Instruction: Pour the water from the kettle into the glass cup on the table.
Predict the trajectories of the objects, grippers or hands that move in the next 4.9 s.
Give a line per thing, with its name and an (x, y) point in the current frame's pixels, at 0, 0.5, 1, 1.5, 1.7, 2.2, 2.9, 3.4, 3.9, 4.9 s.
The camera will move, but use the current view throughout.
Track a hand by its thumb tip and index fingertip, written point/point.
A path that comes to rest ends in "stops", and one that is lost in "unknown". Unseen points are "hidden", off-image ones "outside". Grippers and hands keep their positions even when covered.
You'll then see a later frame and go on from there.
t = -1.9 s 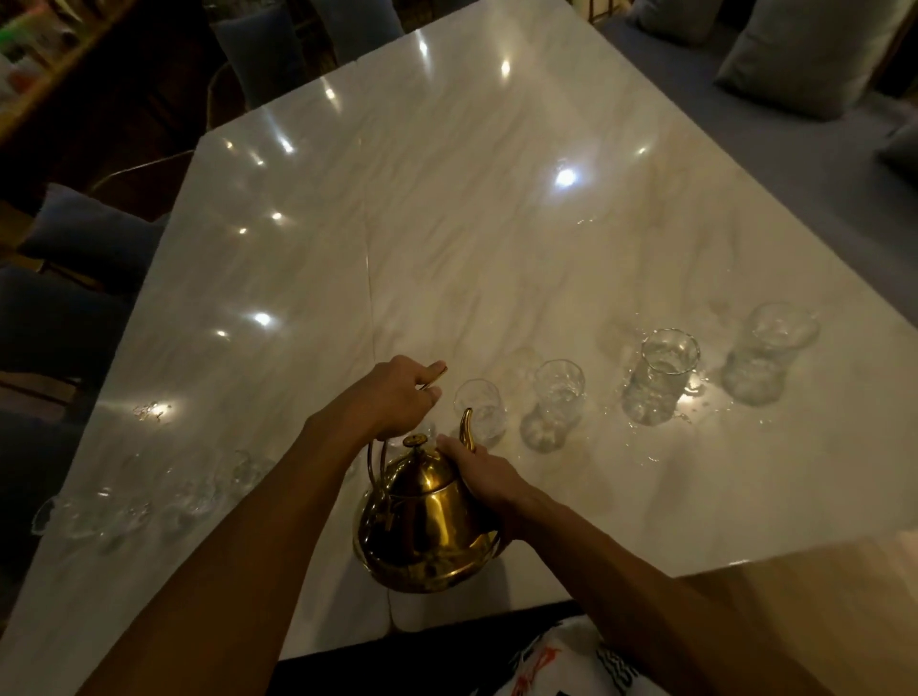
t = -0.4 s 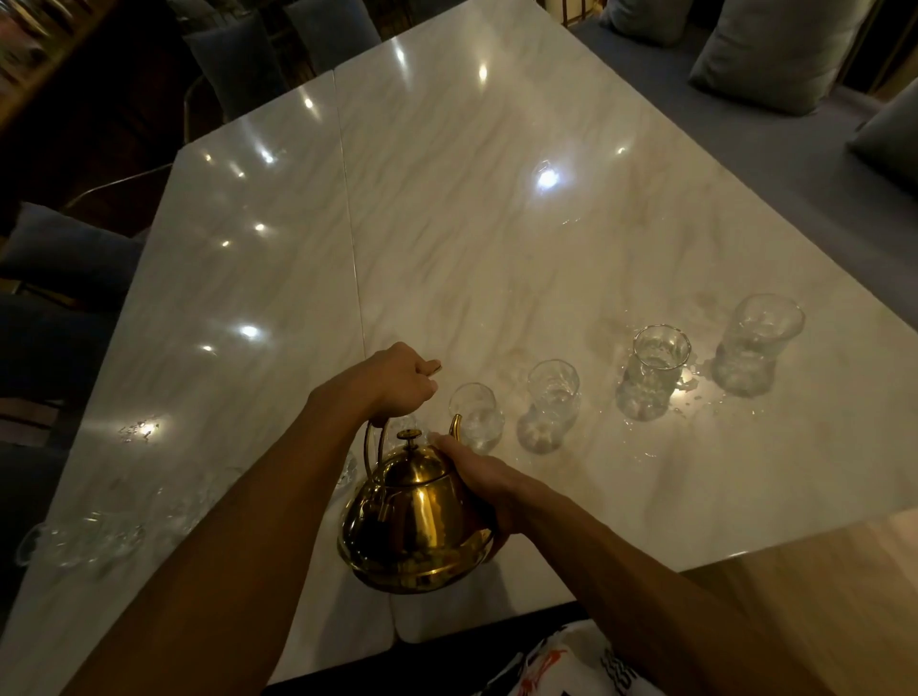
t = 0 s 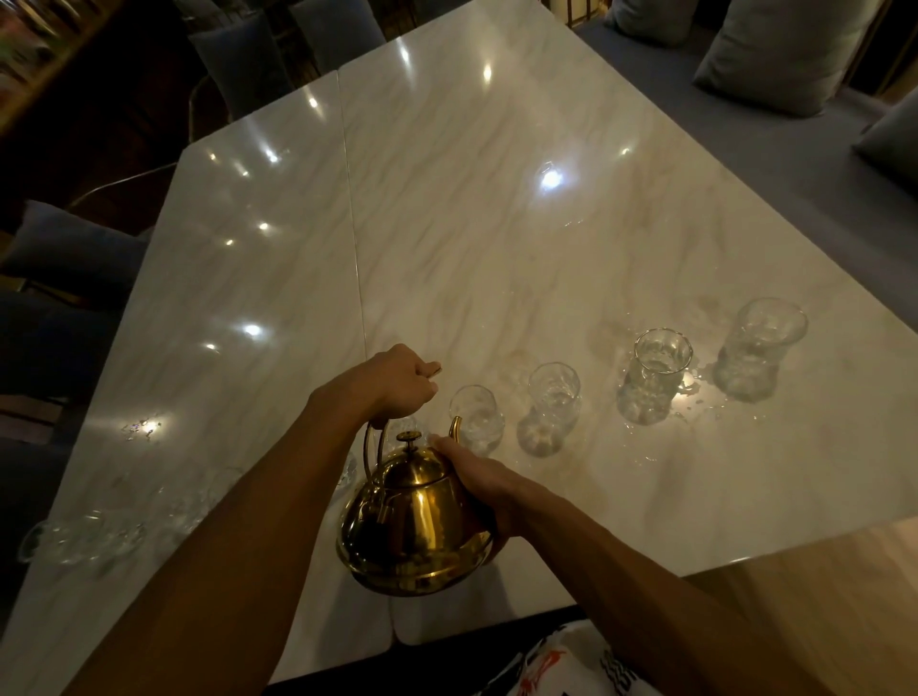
gold metal kettle: (416, 522) (420, 521) (420, 524) (418, 528) (413, 530) (411, 555) (512, 500) (541, 491) (543, 497) (551, 498)
left hand: (433, 382)/(432, 366) (432, 381)/(430, 366) (432, 385)/(428, 370) (424, 389)/(424, 356) (420, 393)/(422, 350) (414, 412)/(415, 361) (516, 351)/(510, 317) (544, 346)/(533, 323) (544, 353)/(529, 338) (555, 351)/(544, 329)
right hand: (433, 434)/(427, 478) (431, 431)/(429, 475) (430, 433)/(431, 476) (423, 433)/(435, 451) (422, 435)/(462, 419) (440, 458)/(426, 438) (528, 409)/(508, 430) (552, 410)/(533, 435) (557, 416)/(541, 453) (566, 417)/(552, 456)

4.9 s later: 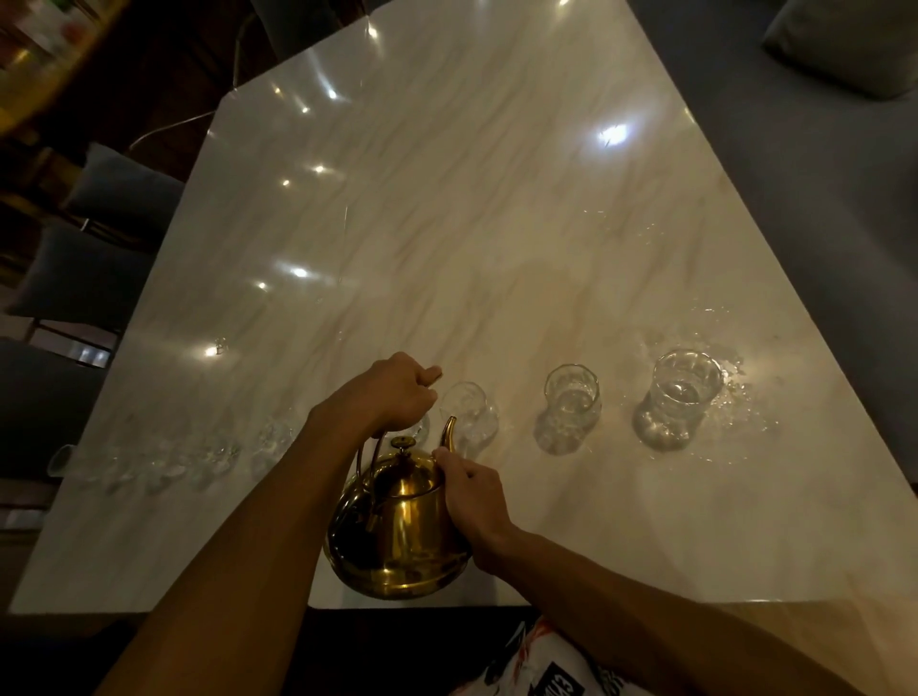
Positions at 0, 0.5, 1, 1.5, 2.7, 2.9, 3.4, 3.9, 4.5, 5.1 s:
gold metal kettle: (399, 525) (395, 520) (394, 521) (393, 523) (434, 559) (468, 550) (538, 523) (550, 511) (558, 505) (559, 510)
left hand: (433, 387)/(439, 358) (430, 383)/(437, 359) (427, 382)/(434, 359) (425, 384)/(428, 359) (458, 410)/(466, 365) (496, 394)/(502, 353) (550, 364)/(545, 337) (556, 354)/(538, 343) (559, 347)/(545, 327) (558, 352)/(544, 333)
right hand: (441, 448)/(421, 483) (438, 443)/(420, 473) (435, 444)/(417, 473) (435, 447)/(416, 477) (478, 466)/(458, 496) (511, 457)/(484, 485) (563, 436)/(548, 475) (569, 425)/(557, 461) (572, 420)/(569, 453) (575, 420)/(563, 457)

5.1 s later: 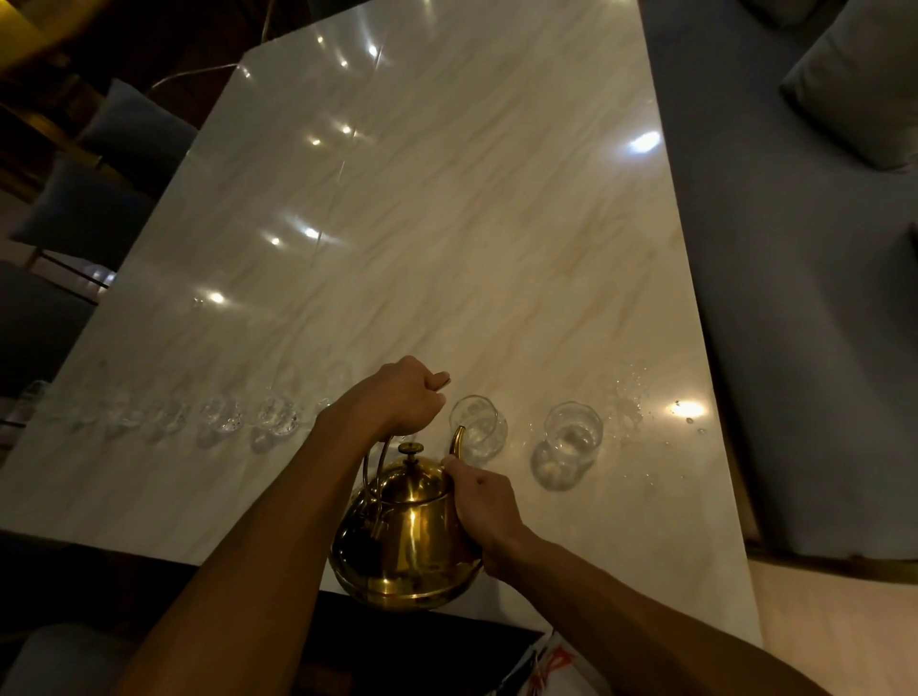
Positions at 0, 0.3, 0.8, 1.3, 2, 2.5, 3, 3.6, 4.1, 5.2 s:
gold metal kettle: (407, 535) (407, 535) (406, 533) (405, 535) (417, 552) (440, 550) (460, 529) (463, 514) (470, 515) (487, 517)
left hand: (441, 392)/(442, 370) (438, 391)/(440, 370) (437, 391)/(440, 366) (435, 392)/(440, 367) (430, 410)/(428, 376) (471, 422)/(478, 377) (542, 415)/(557, 377) (565, 404)/(579, 377) (567, 398)/(577, 373) (566, 397)/(567, 377)
right hand: (447, 456)/(429, 487) (447, 457)/(432, 488) (445, 458)/(433, 482) (444, 458)/(433, 484) (450, 464)/(434, 500) (482, 461)/(457, 470) (524, 466)/(493, 488) (534, 465)/(501, 477) (538, 460)/(505, 478) (548, 462)/(527, 487)

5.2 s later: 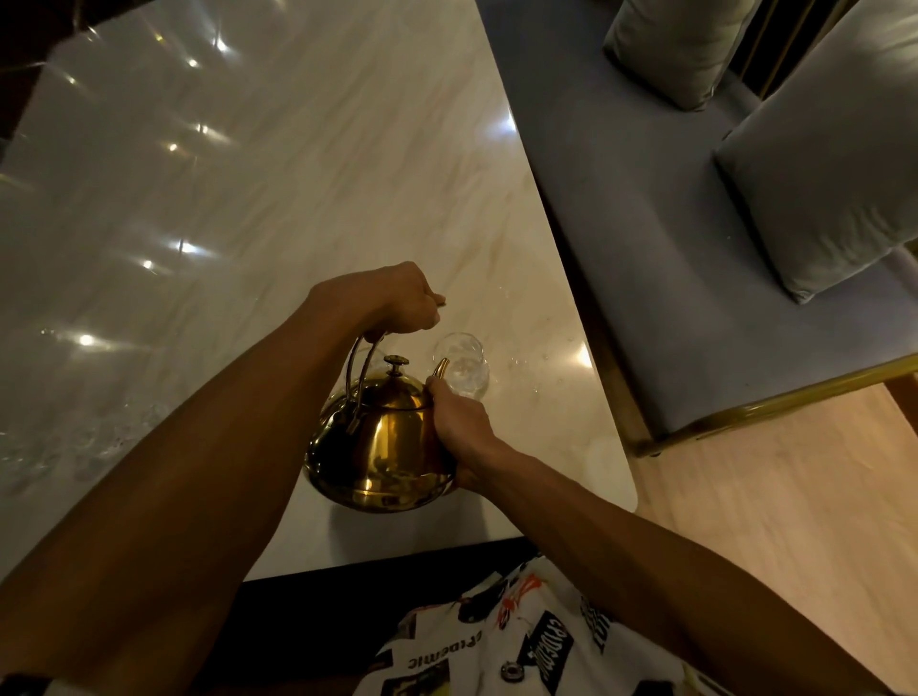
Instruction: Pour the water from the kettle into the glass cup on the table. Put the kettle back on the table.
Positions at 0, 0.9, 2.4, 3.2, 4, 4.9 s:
gold metal kettle: (383, 443) (385, 445) (325, 511) outside outside outside
left hand: (433, 316)/(436, 303) (435, 317)/(419, 320) (319, 402)/(321, 352) outside outside outside
right hand: (432, 382)/(416, 407) (430, 385)/(419, 410) (350, 436)/(362, 425) outside/(14, 615) outside outside

